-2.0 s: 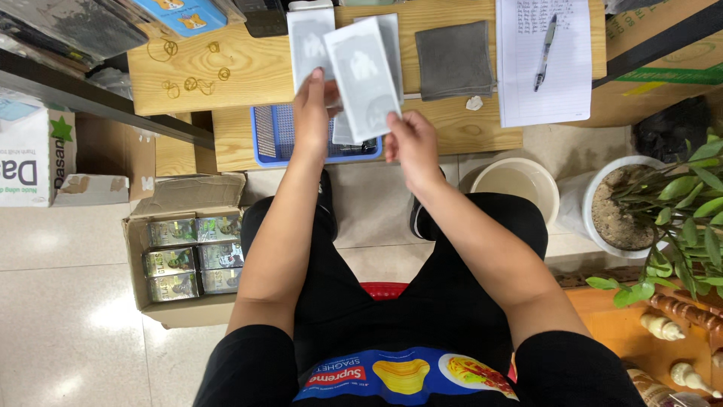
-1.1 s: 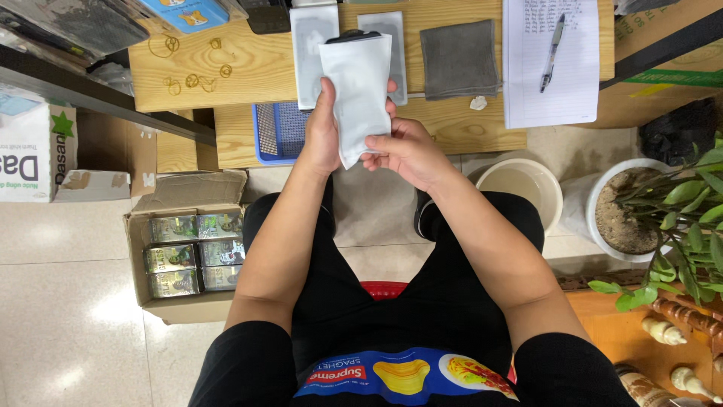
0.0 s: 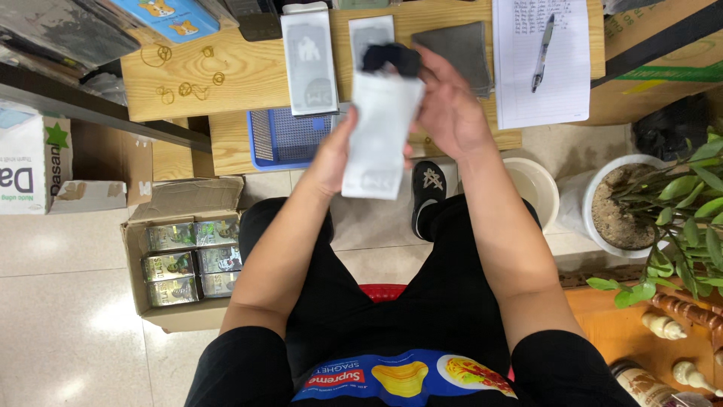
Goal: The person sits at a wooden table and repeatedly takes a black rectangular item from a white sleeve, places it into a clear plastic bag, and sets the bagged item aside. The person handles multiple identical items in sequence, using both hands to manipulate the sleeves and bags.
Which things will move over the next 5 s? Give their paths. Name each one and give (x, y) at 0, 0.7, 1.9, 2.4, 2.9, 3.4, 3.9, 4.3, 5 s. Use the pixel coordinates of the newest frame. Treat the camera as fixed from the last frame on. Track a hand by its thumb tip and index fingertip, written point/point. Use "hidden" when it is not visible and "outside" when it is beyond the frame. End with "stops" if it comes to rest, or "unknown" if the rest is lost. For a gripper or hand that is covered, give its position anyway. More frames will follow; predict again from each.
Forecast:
white translucent sleeve: (380, 136) (411, 174) (383, 143) (370, 131) (329, 109) (348, 118) (366, 132) (334, 115) (367, 139)
black screen protector with gorilla print: (385, 102) (439, 100) (390, 136) (376, 126) (332, 102) (351, 110) (374, 129) (338, 104) (380, 135)
left hand: (353, 113)/(408, 117) (401, 174)/(445, 158) (367, 124)/(414, 122) (353, 115)/(390, 110) (303, 95)/(344, 84) (324, 101)/(359, 91) (353, 116)/(394, 123) (309, 92)/(356, 88) (363, 115)/(402, 124)
right hand: (444, 91)/(416, 53) (493, 74)/(451, 41) (419, 93)/(391, 77) (399, 125)/(381, 80) (345, 186)/(320, 151) (362, 170)/(338, 136) (405, 118)/(401, 64) (339, 207)/(315, 169) (402, 129)/(382, 78)

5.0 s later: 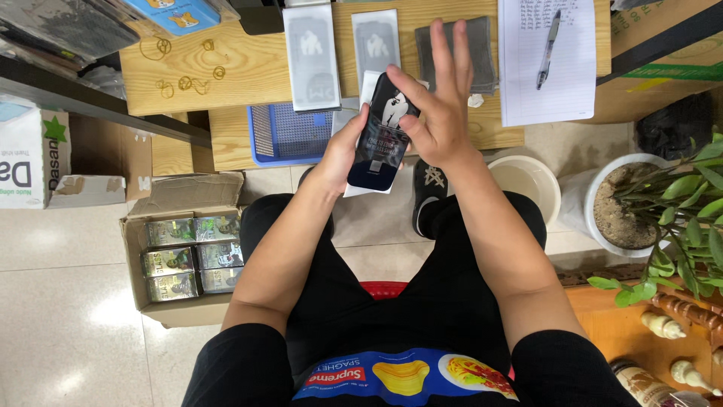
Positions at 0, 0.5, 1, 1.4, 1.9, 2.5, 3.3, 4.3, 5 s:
white translucent sleeve: (371, 136) (338, 112) (370, 128) (372, 133) (360, 128) (353, 115) (302, 95) (316, 101) (321, 105)
black screen protector with gorilla print: (384, 131) (342, 99) (377, 121) (389, 135) (378, 122) (360, 108) (300, 78) (312, 83) (326, 87)
left hand: (367, 111)/(406, 120) (312, 84)/(363, 87) (348, 99)/(388, 97) (376, 118)/(411, 128) (357, 110)/(395, 109) (332, 93)/(379, 88) (261, 71)/(305, 42) (272, 75)/(330, 57) (289, 78)/(334, 61)
right hand: (407, 125)/(387, 73) (350, 207)/(318, 165) (380, 157)/(353, 109) (410, 129)/(399, 66) (404, 126)/(396, 64) (394, 134)/(390, 83) (377, 172)/(347, 130) (382, 169)/(357, 121) (373, 188)/(342, 141)

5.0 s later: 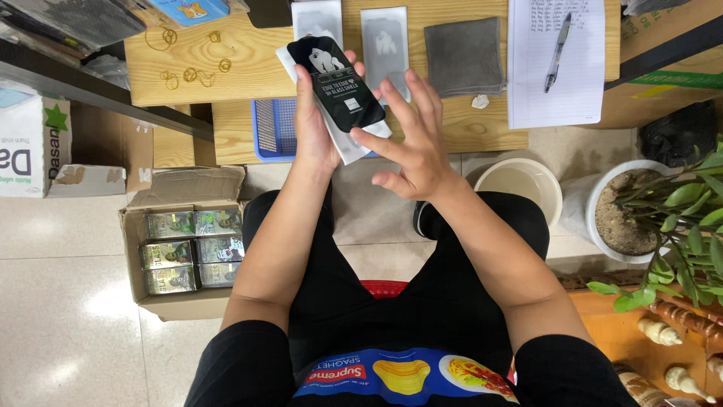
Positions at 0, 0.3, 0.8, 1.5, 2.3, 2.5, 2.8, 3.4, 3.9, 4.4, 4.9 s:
white translucent sleeve: (330, 102) (328, 103) (369, 111) (386, 106) (374, 99) (376, 98) (373, 99) (370, 109) stops
black screen protector with gorilla print: (336, 84) (340, 85) (377, 102) (404, 113) (431, 124) (431, 124) (428, 123) (423, 127) (423, 126) (420, 123) (422, 115)
left hand: (298, 74)/(344, 59) (319, 76)/(331, 59) (403, 137)/(373, 57) (421, 159)/(390, 64) (390, 114)/(383, 74) (391, 114)/(382, 73) (388, 111)/(382, 74) (386, 111)/(387, 83) (387, 111)/(389, 84) (384, 107)/(388, 88) (378, 103)/(386, 79)
right hand: (381, 187)/(351, 139) (386, 191)/(352, 143) (420, 150)/(381, 110) (418, 110)/(417, 60) (473, 96)/(426, 67) (473, 92)/(425, 66) (470, 89)/(426, 66) (464, 97)/(419, 70) (463, 95)/(420, 71) (460, 92)/(424, 66) (464, 81)/(429, 55)

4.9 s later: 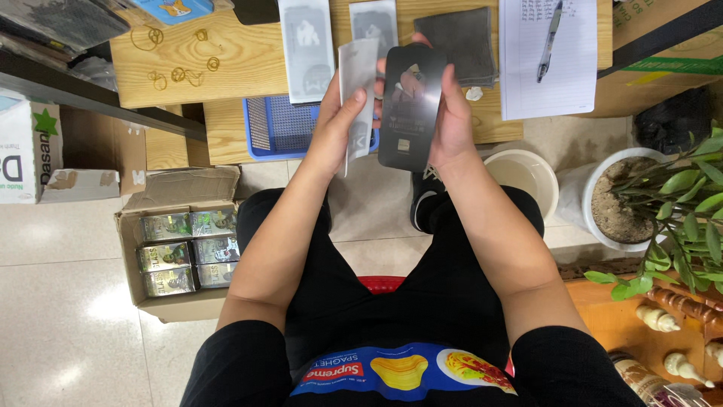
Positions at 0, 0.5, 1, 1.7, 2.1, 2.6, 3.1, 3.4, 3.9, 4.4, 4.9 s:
white translucent sleeve: (357, 99) (381, 97) (345, 118) (382, 141) (392, 131) (385, 103) (387, 104) (387, 106) (388, 113) (376, 133) (385, 151)
black screen protector with gorilla print: (410, 107) (397, 99) (367, 97) (407, 127) (468, 97) (447, 110) (439, 111) (435, 112) (441, 110) (436, 114) (473, 79)
left hand: (365, 97)/(373, 72) (406, 123)/(391, 68) (332, 100)/(388, 93) (379, 122)/(428, 127) (389, 121)/(393, 135) (378, 114)/(370, 125) (379, 116)/(366, 129) (380, 119)/(368, 128) (381, 126)/(362, 137) (382, 129)/(385, 116) (403, 131)/(402, 137)
right hand: (451, 72)/(416, 46) (412, 86)/(415, 44) (409, 147)/(378, 89) (447, 119)/(418, 52) (517, 58)/(471, 23) (459, 81)/(440, 35) (440, 86)/(437, 33) (438, 91)/(434, 36) (445, 83)/(442, 31) (438, 84)/(432, 34) (533, 39)/(467, 26)

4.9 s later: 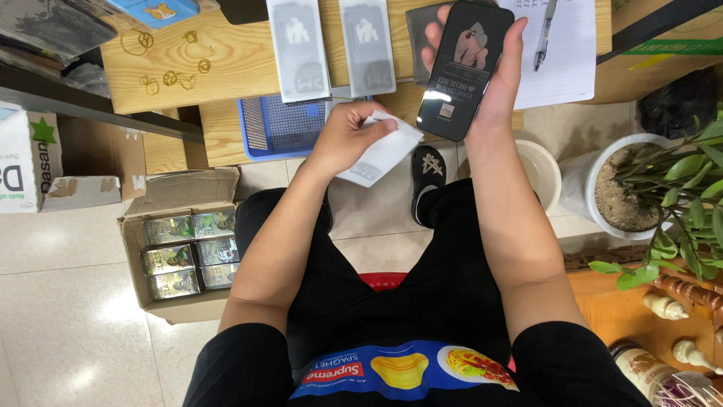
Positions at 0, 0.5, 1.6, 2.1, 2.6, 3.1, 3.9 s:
white translucent sleeve: (378, 148) (384, 157) (395, 164) (382, 140) (361, 106) (364, 102) (343, 88)
black screen protector with gorilla print: (464, 71) (454, 78) (431, 81) (387, 107) (361, 76) (364, 104) (343, 92)
left hand: (396, 127)/(395, 133) (405, 142)/(402, 149) (413, 145)/(415, 143) (382, 110)/(383, 112) (365, 99)/(359, 82) (363, 99)/(359, 91) (346, 87)/(339, 78)
right hand: (524, 28)/(456, 17) (515, 34)/(443, 26) (484, 42)/(437, 16) (429, 67)/(398, 46) (380, 110)/(385, 110) (383, 99)/(387, 95) (354, 150)/(354, 150)

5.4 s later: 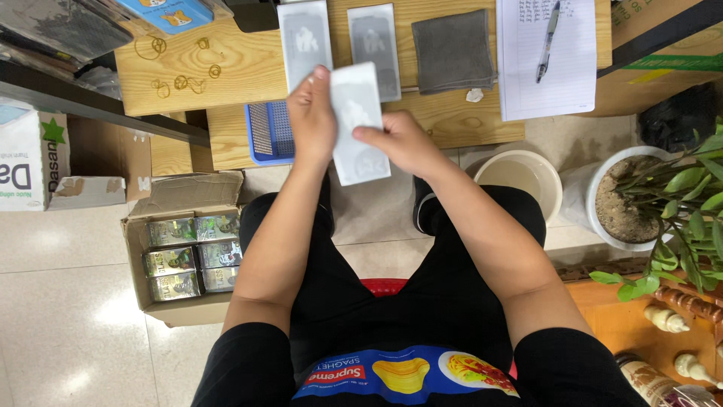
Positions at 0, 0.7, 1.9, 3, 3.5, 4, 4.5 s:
white translucent sleeve: (357, 123) (366, 77) (375, 55) hidden (378, 53) stops
black screen protector with gorilla print: (357, 127) (366, 80) (375, 57) hidden hidden hidden hidden
white translucent sleeve: (306, 47) (306, 47) (306, 47) (375, 64) (330, 71) (340, 92) (347, 92)
black screen protector with gorilla print: hidden hidden (308, 55) (377, 65) (332, 74) (344, 86) (350, 61)
left hand: (319, 75)/(323, 110) (360, 93)/(362, 95) (309, 62)/(285, 58) (307, 68)/(280, 60) (286, 59)/(339, 52) (309, 76)/(386, 86) (321, 84)/(384, 89)
right hand: (357, 138)/(357, 144) (379, 106)/(378, 127) (377, 92)/(406, 88) (396, 96)/(400, 101) (371, 117)/(373, 117) (358, 135)/(358, 140) (361, 142)/(357, 141)

